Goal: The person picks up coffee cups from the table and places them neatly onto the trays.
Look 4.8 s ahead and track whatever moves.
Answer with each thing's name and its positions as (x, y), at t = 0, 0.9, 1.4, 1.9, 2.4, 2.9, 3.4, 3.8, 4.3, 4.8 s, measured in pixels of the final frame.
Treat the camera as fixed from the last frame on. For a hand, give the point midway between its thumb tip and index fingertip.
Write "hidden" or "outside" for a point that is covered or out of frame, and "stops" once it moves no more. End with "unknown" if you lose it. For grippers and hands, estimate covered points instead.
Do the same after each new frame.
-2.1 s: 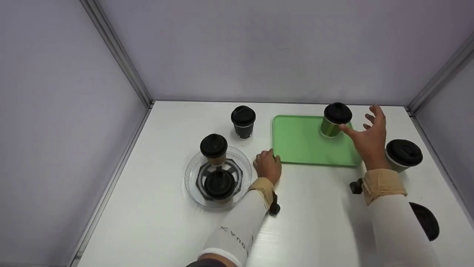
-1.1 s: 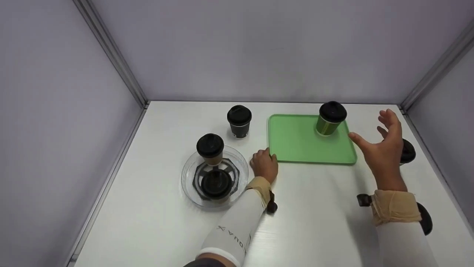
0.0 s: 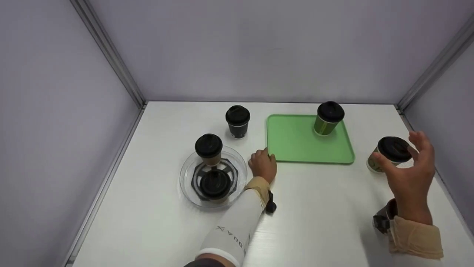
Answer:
black coffee cup with black lid: (390, 214) (390, 214) (390, 214) (390, 214) (404, 217) (404, 216) (409, 213) (416, 205) (418, 191) (405, 172)
right hand: (394, 143) (418, 183) (422, 198) (410, 208) (404, 213) (404, 215) (406, 210) (407, 202) (409, 190) (399, 172)

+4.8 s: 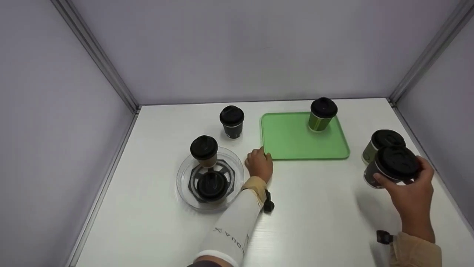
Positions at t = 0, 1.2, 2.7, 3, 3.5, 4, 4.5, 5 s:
black coffee cup with black lid: (390, 167) hidden (320, 117) (314, 117) (306, 111) (299, 109) (291, 108) (286, 109)

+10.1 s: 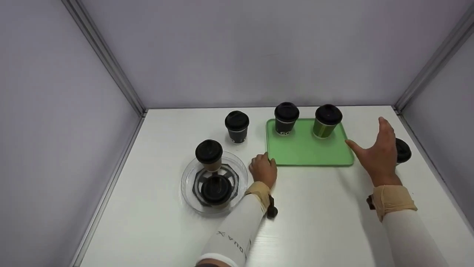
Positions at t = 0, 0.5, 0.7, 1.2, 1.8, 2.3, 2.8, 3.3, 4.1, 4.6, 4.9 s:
green coffee cup with black lid: (401, 151) (401, 151) (401, 151) (401, 151) (401, 151) (401, 151) (385, 154) (385, 154) (384, 152) stops
right hand: (361, 130) (377, 135) (382, 139) (392, 145) (402, 154) (395, 154) (390, 153) (385, 154) (383, 152) stops

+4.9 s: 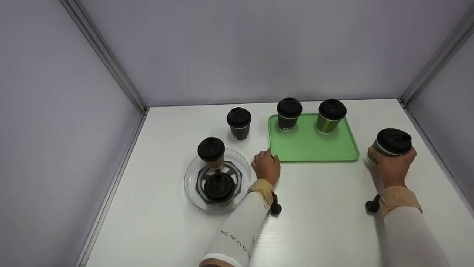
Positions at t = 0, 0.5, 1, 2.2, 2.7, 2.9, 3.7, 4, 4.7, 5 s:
green coffee cup with black lid: (389, 147) (392, 145) (390, 140) (355, 132) (345, 134) (342, 136) (338, 139) stops
right hand: (389, 144) (392, 145) (389, 140) (358, 132) (347, 135) (345, 136) (342, 138) stops

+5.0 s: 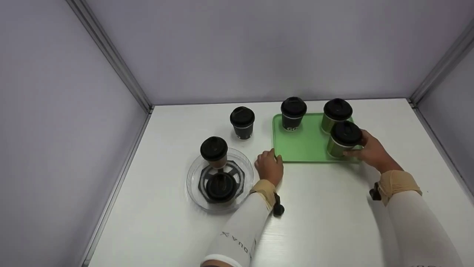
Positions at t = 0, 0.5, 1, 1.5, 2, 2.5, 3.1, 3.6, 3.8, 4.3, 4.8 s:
left hand: (277, 151) (277, 151) (278, 151) (278, 151) (278, 151) (278, 151) (277, 151) (278, 152) (279, 153) (285, 156) (293, 143)
right hand: (346, 140) (359, 139) (371, 138) (372, 142) (370, 147) (364, 153) stops

